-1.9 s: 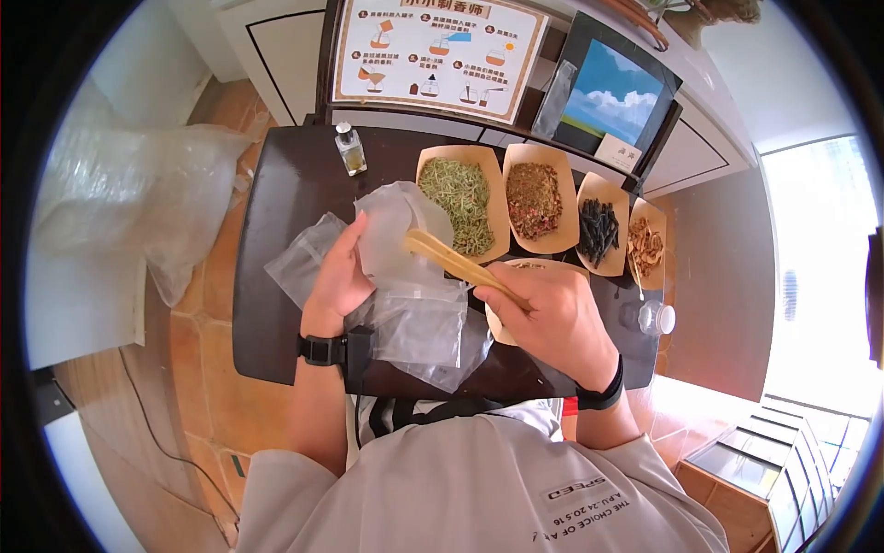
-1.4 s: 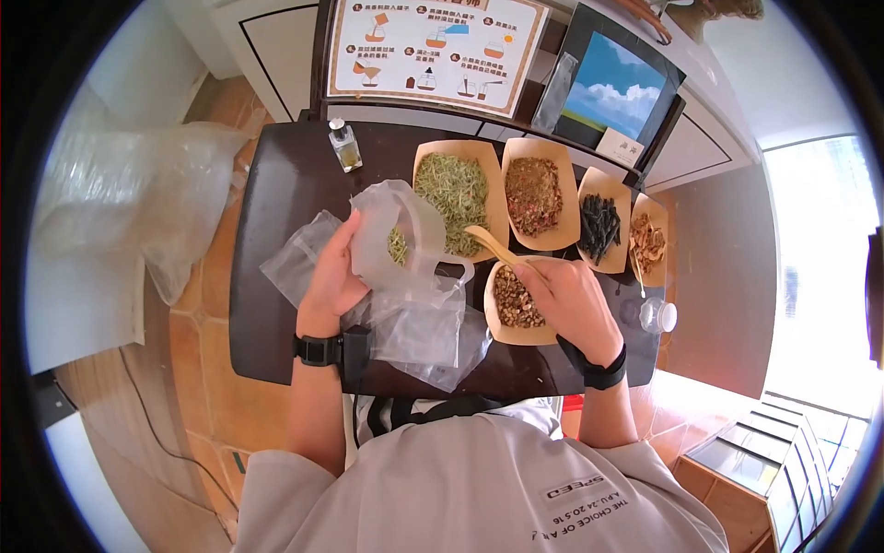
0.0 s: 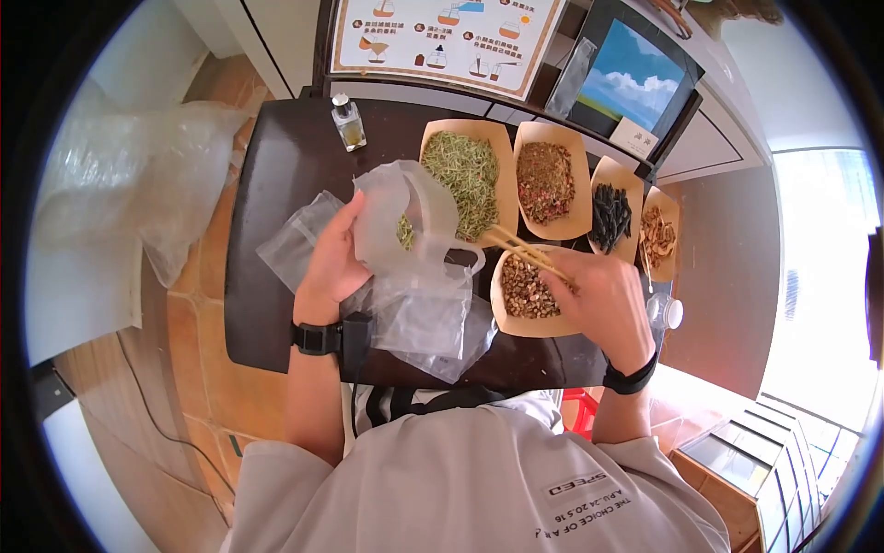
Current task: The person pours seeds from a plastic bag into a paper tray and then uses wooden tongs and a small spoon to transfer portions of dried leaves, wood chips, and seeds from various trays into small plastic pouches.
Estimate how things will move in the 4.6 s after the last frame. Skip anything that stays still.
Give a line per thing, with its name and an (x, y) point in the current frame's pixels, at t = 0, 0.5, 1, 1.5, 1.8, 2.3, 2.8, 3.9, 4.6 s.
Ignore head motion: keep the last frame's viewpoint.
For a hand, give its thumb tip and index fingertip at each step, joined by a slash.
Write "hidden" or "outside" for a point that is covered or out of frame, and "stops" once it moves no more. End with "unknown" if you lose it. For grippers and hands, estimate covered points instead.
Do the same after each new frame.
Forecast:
frosted plastic pouch with green leaves: (405, 220) (402, 221) (409, 214) (403, 220) (401, 216) (459, 200) (503, 179) (389, 210) (376, 202)
wooden tongs: (525, 252) (496, 221) (517, 200) (517, 226) (536, 217) (591, 209) (581, 157) (555, 249) (547, 204)
left hand: (356, 194)/(397, 192) (359, 193)/(405, 189) (359, 197)/(400, 189) (354, 192)/(393, 187) (354, 192)/(394, 187) (401, 169)/(446, 176) (461, 145)/(508, 162) (333, 179)/(384, 166) (326, 177)/(373, 161)
right hand: (553, 272)/(560, 264) (517, 238)/(521, 224) (547, 232)/(550, 220) (539, 260)/(543, 237) (559, 239)/(563, 229) (583, 239)/(572, 236) (556, 215)/(553, 209) (571, 292)/(575, 269) (567, 233)/(571, 222)

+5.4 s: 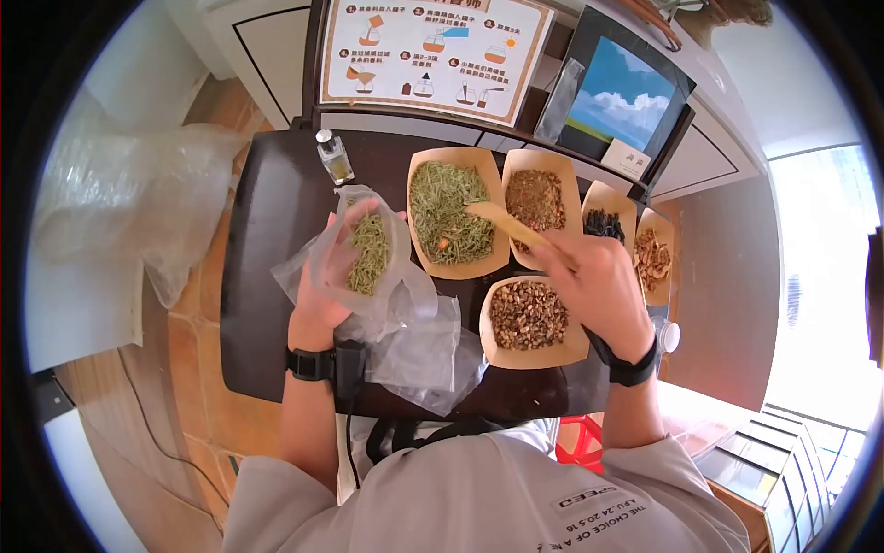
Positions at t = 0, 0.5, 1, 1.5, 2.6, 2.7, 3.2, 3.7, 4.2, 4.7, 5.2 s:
frosted plastic pouch with green leaves: (363, 250) (368, 260) (380, 239) (381, 245) (389, 225) (383, 219) (384, 227) (390, 237) (380, 217) (389, 225) (367, 216)
wooden tongs: (519, 231) (497, 249) (504, 236) (446, 245) (494, 253) (497, 254) (501, 260) (487, 273) (506, 258) (453, 250) (471, 267)
left hand: (328, 220)/(379, 201) (338, 221)/(385, 208) (339, 217)/(376, 200) (337, 222)/(373, 212) (334, 194)/(372, 192) (338, 189)/(376, 190) (344, 194)/(383, 192) (354, 199)/(394, 205) (338, 190)/(375, 189) (348, 197)/(386, 195) (333, 192)/(377, 187)
right hand: (544, 252)/(552, 257) (515, 261)/(525, 271) (527, 258)/(529, 259) (477, 273)/(490, 272) (521, 277)/(522, 252) (521, 275)/(525, 253) (527, 282)/(530, 279) (502, 287)/(508, 288) (526, 280)/(532, 278) (484, 286)/(496, 282) (491, 287)/(500, 286)

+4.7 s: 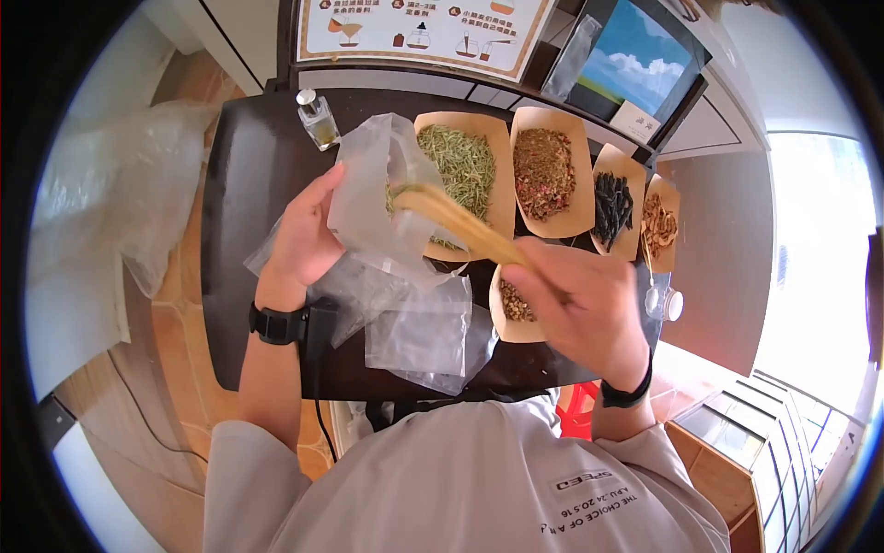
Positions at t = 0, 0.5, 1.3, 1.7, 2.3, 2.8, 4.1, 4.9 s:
frosted plastic pouch with green leaves: (385, 195) (361, 186) (379, 222) (378, 193) (387, 197) (349, 185) (364, 190) (363, 191)
wooden tongs: (474, 231) (484, 241) (485, 240) (501, 233) (488, 223) (481, 248) (532, 242) (517, 239)
right hand: (512, 272)/(524, 267) (507, 264)/(516, 261) (501, 262)/(521, 277) (524, 258)/(534, 268) (515, 258)/(530, 261) (501, 278)/(522, 285) (545, 266)/(554, 265) (538, 269)/(543, 256)

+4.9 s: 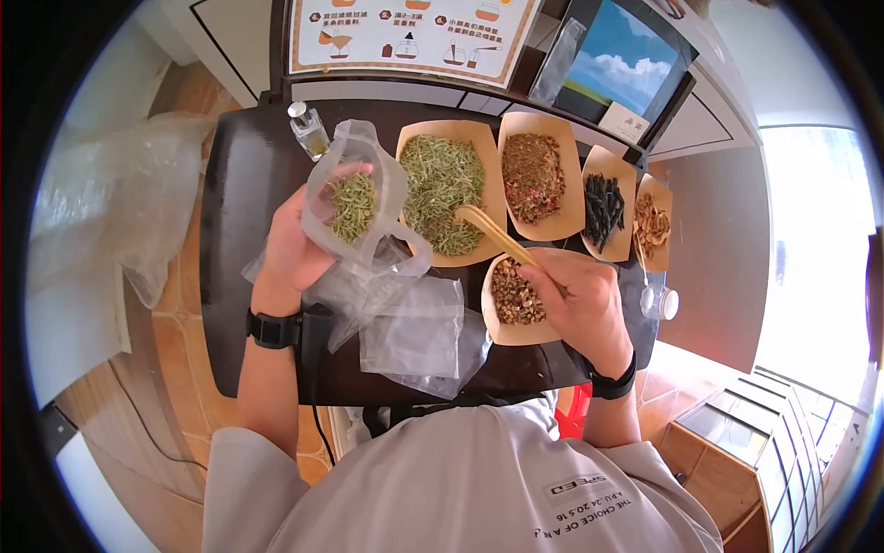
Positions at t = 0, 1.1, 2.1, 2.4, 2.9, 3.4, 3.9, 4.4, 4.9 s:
wooden tongs: (506, 242) (512, 211) (531, 212) (509, 213) (516, 219) (505, 212) (509, 234) (505, 227) (506, 219)
right hand: (527, 271)/(531, 257) (529, 246)/(542, 240) (552, 231)/(554, 226) (531, 238)/(537, 233) (544, 244)/(544, 236) (527, 238)/(533, 229) (539, 258)/(538, 245) (525, 253)/(530, 238) (531, 250)/(535, 231)

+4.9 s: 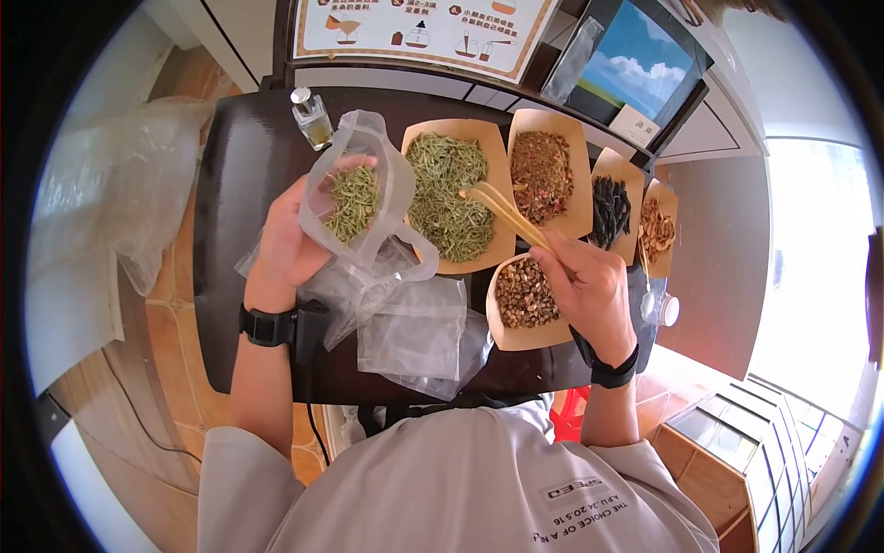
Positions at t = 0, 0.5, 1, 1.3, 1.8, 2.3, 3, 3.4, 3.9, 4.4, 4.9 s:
frosted plastic pouch with green leaves: (356, 191) (357, 191) (357, 193) (356, 193) (357, 193) (360, 202) (362, 205) (365, 208) (365, 205) (367, 206) (369, 198)
wooden tongs: (515, 220) (507, 219) (591, 235) (576, 235) (559, 208) (558, 197) (548, 220) (503, 241) (511, 239) (472, 249) (507, 242)
left hand: (311, 160)/(365, 157) (313, 162)/(365, 157) (320, 168)/(370, 161) (319, 167)/(368, 160) (317, 168)/(366, 159) (323, 163)/(375, 163) stops
right hand: (539, 253)/(545, 234) (533, 248)/(536, 232) (610, 267)/(615, 250) (592, 264)/(598, 246) (589, 237)/(592, 221) (587, 214)/(587, 203) (578, 241)/(578, 228) (530, 266)/(535, 261) (532, 278)/(546, 261) (488, 276)/(511, 271) (525, 270)/(535, 271)

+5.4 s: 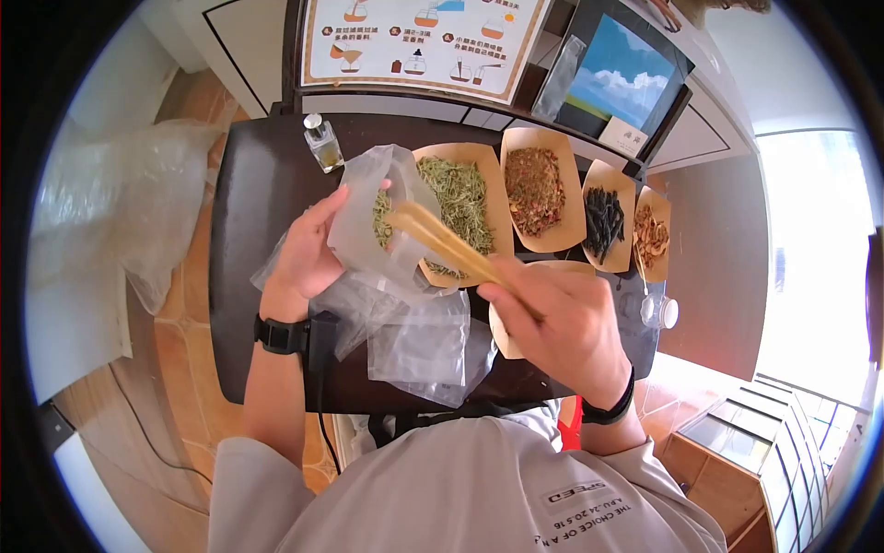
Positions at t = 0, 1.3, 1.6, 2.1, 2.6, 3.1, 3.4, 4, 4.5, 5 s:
wooden tongs: (459, 252) (523, 241) (474, 244) (513, 263) (487, 260) (457, 263) (520, 273) (485, 269) (516, 253) (528, 252)
right hand: (502, 290)/(508, 269) (539, 269)/(547, 256) (504, 287)/(514, 262) (539, 289)/(540, 293) (508, 286)/(521, 294) (491, 295)/(500, 289) (542, 300)/(546, 298) (501, 298)/(514, 301) (543, 282)/(554, 280) (545, 277)/(550, 283)

